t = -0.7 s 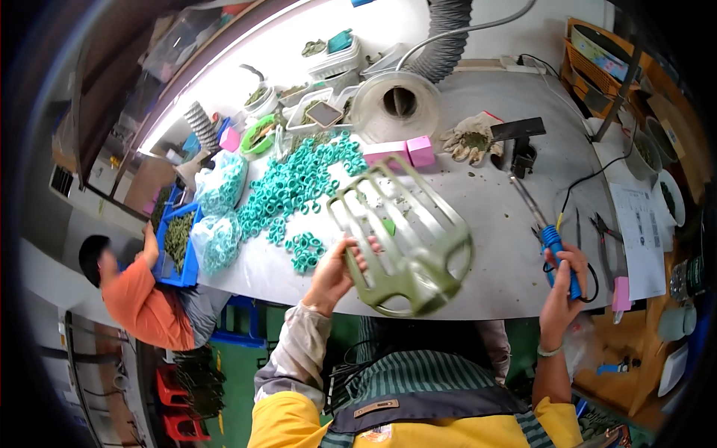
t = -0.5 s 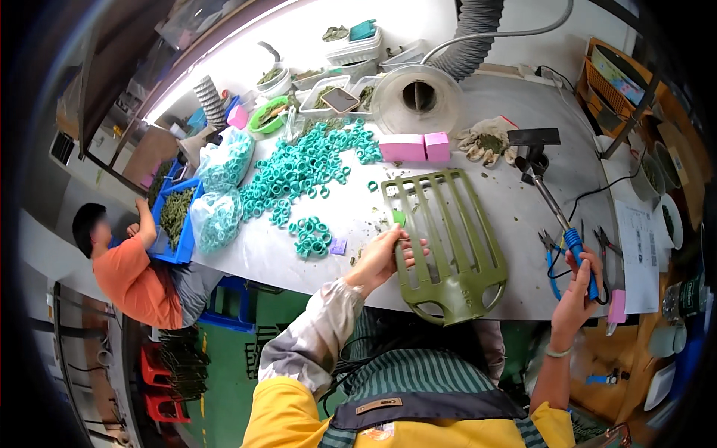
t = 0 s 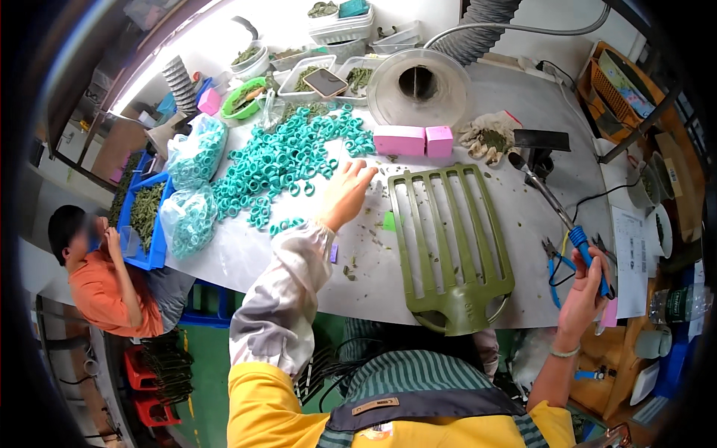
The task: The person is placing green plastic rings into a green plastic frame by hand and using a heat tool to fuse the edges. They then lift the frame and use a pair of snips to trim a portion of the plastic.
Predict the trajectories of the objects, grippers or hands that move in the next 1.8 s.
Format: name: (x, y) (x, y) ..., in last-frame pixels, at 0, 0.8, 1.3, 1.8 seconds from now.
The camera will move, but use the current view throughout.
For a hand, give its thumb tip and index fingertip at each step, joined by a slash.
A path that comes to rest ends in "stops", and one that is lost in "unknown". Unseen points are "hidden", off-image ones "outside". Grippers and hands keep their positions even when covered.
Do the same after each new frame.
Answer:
blue-handled heat tool: (574, 231) (487, 200) (463, 202) (455, 207)
small teal plastic ring: (362, 187) (358, 189) (334, 192) (340, 194)
left hand: (362, 188)/(373, 175) (366, 198)/(370, 187) (346, 201)/(349, 190) (352, 199)/(356, 189)
right hand: (598, 263)/(588, 253) (522, 214)/(514, 206) (494, 222)/(487, 214) (492, 226)/(478, 221)

